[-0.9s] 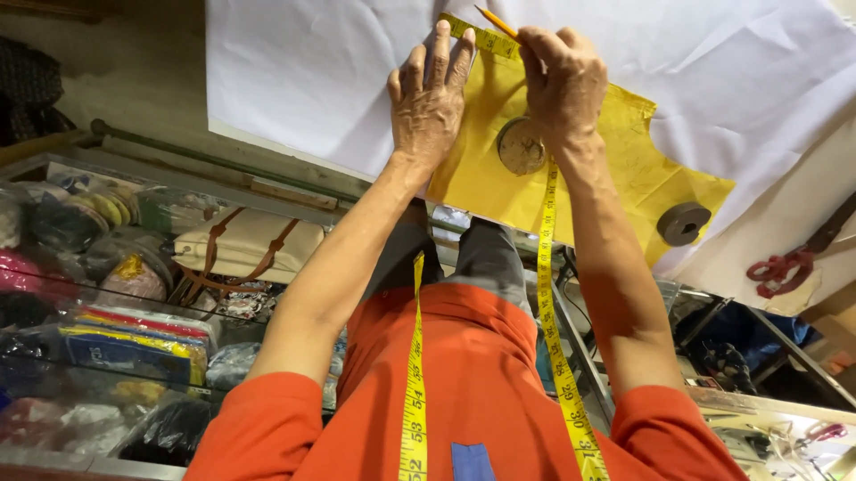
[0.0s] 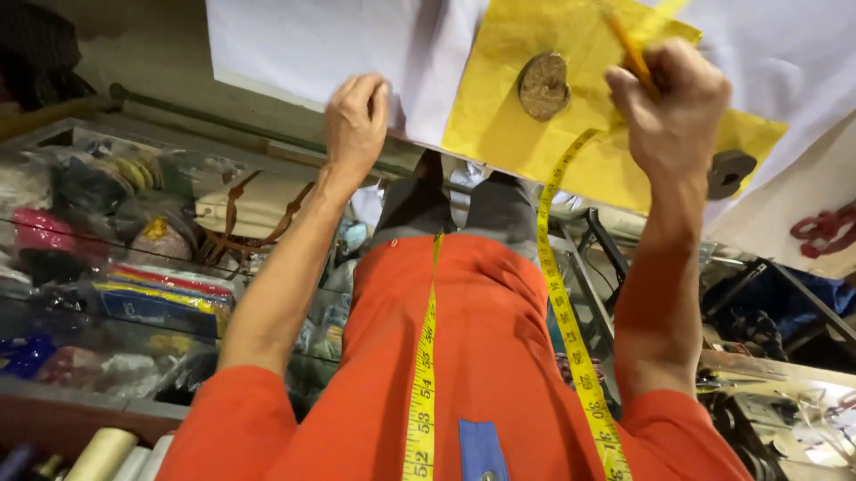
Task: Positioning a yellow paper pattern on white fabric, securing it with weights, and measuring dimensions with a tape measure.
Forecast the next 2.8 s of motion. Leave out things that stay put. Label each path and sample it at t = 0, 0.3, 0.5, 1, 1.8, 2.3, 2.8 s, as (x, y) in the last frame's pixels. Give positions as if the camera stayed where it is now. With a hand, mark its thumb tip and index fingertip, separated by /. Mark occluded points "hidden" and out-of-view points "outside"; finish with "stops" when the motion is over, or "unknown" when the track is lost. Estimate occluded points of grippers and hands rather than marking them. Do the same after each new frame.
yellow tape measure: (544, 227) (505, 245) (478, 267) (507, 298) (571, 356) (555, 347) (559, 348)
orange pencil: (634, 56) (653, 162) (617, 200) (543, 256) (615, 310) (585, 291) (587, 289)
left hand: (385, 87)/(389, 85) (416, 121)/(408, 125) (414, 119)/(405, 118) (531, 207)/(518, 218) (577, 152)/(573, 166) (488, 150)/(489, 152) (478, 146)/(488, 143)
right hand: (616, 70)/(632, 76) (623, 168)/(615, 167) (593, 211)/(584, 207) (523, 270)/(522, 269) (585, 307)/(576, 322) (559, 295)/(556, 309) (564, 295)/(557, 312)

